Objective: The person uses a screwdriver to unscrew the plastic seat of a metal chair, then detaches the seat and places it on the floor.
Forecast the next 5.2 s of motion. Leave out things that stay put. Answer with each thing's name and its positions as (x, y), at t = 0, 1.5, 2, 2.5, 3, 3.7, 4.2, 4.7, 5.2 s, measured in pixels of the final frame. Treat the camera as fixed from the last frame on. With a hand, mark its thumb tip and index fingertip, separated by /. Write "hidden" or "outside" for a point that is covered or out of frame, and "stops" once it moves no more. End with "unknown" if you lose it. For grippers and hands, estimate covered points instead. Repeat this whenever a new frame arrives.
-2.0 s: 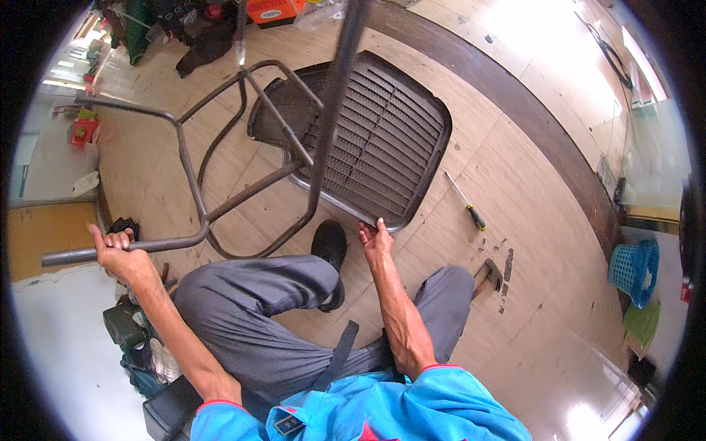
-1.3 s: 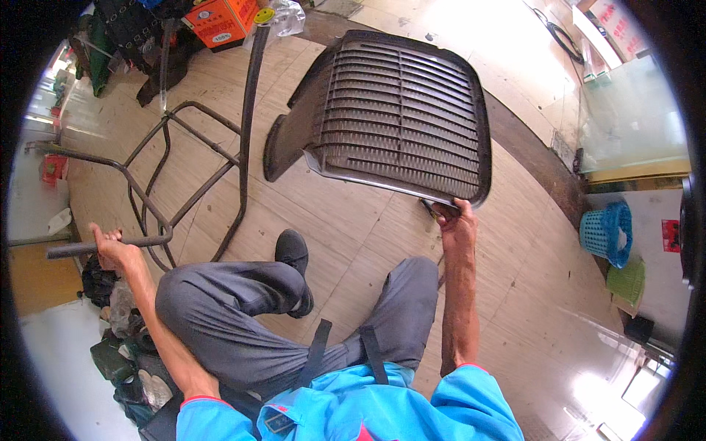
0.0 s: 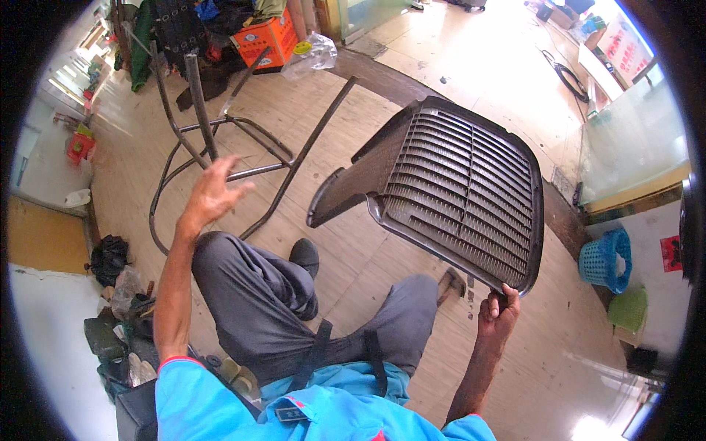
dark woven plastic chair seat: (436, 187) (438, 245) (437, 255) (441, 247) (407, 208) (367, 191) (450, 162) (417, 177) (368, 182)
tubular metal chair frame: (226, 154) (244, 158) stops
left hand: (254, 189)/(237, 159) (439, 248)/(424, 213) (440, 257)/(427, 232) (429, 252)/(424, 236) (400, 258)/(403, 248) (357, 293)/(361, 283) (368, 216)/(360, 199) (310, 162)/(315, 168) (279, 189)/(278, 194)
right hand: (507, 285)/(505, 288) (492, 330)/(489, 326) (510, 332)/(507, 334) (486, 299)/(493, 300) (376, 238)/(401, 231) (319, 211)/(325, 203) (540, 168)/(529, 184) (520, 215)/(506, 229) (475, 225)/(466, 244)

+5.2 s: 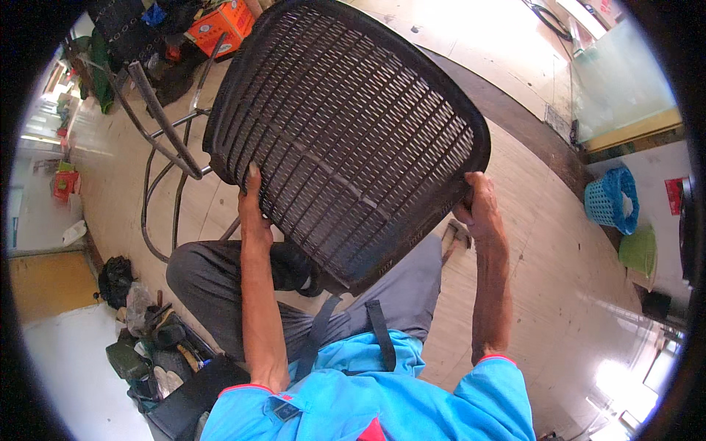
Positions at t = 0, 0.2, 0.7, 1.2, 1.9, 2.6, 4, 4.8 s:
dark woven plastic chair seat: (342, 143) (319, 157) (290, 197) (284, 216) (291, 206) (359, 156) (323, 94) (323, 98)
left hand: (251, 171)/(256, 176) (240, 185)/(249, 184) (242, 197)/(234, 200) (255, 207)/(232, 208) (259, 200)/(229, 205) (271, 180)/(252, 182) (301, 88)/(282, 88) (301, 94)/(277, 89)
right hand: (468, 172)/(461, 194) (439, 182)/(435, 199) (372, 227)/(364, 240) (353, 244)/(351, 258) (359, 238)/(356, 254) (471, 199)/(450, 193) (455, 237)/(453, 240) (454, 212)/(457, 209)

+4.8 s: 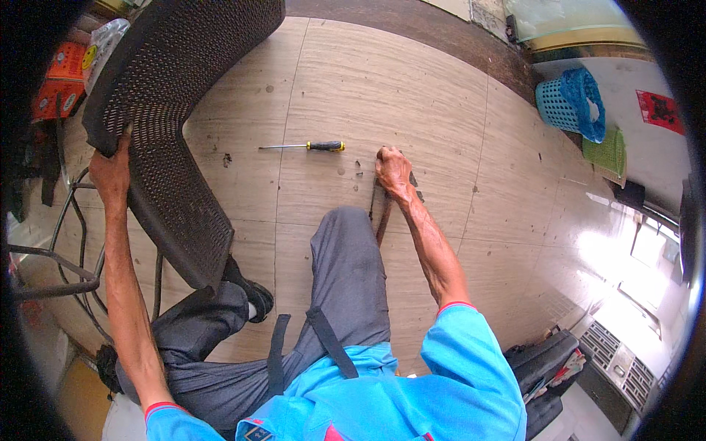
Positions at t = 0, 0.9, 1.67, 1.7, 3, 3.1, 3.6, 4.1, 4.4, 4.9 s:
dark woven plastic chair seat: (160, 110) (155, 111) (155, 115) (155, 115) (157, 112) (157, 116) (161, 104) (163, 96) stops
bunch of small screws: (359, 169) (359, 169) (361, 164) (361, 164) (357, 173) (356, 174) (349, 178) (340, 182) (287, 223) (277, 236)
left hand: (129, 129)/(109, 136) (131, 122)/(111, 132) (129, 123)/(109, 133) (130, 122)/(109, 132) (131, 120)/(113, 131) (131, 119)/(115, 131) (135, 119)/(121, 127) (154, 151)/(145, 156) (279, 184)/(303, 191) (272, 205)/(288, 208)
right hand: (378, 161)/(381, 156) (385, 149)/(390, 149) (359, 164)/(362, 161) (359, 164)/(362, 160) (361, 173)/(362, 171) (364, 172)/(363, 171) (362, 176)/(365, 168) (345, 173)/(347, 176) (302, 212)/(304, 207) (306, 190)/(303, 182)

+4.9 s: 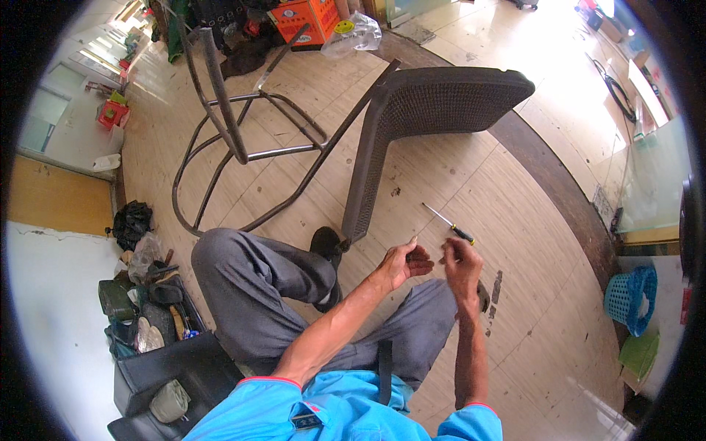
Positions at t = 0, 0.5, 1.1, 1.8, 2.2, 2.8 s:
dark woven plastic chair seat: (395, 116) (395, 116) (395, 116) (404, 117) (414, 128) (414, 128)
black and yellow screwdriver: (450, 225) (450, 228) (403, 259) (277, 226) (304, 203) (350, 235)
left hand: (414, 241)/(423, 251) (405, 255)/(411, 265) (423, 240)/(420, 257) (297, 179)/(289, 215) (334, 167)/(324, 196) (377, 205)/(374, 229)
right hand: (446, 247)/(447, 241) (463, 243)/(465, 240) (411, 288)/(409, 287) (340, 206)/(362, 203) (463, 300)/(464, 303) (447, 314)/(449, 313)

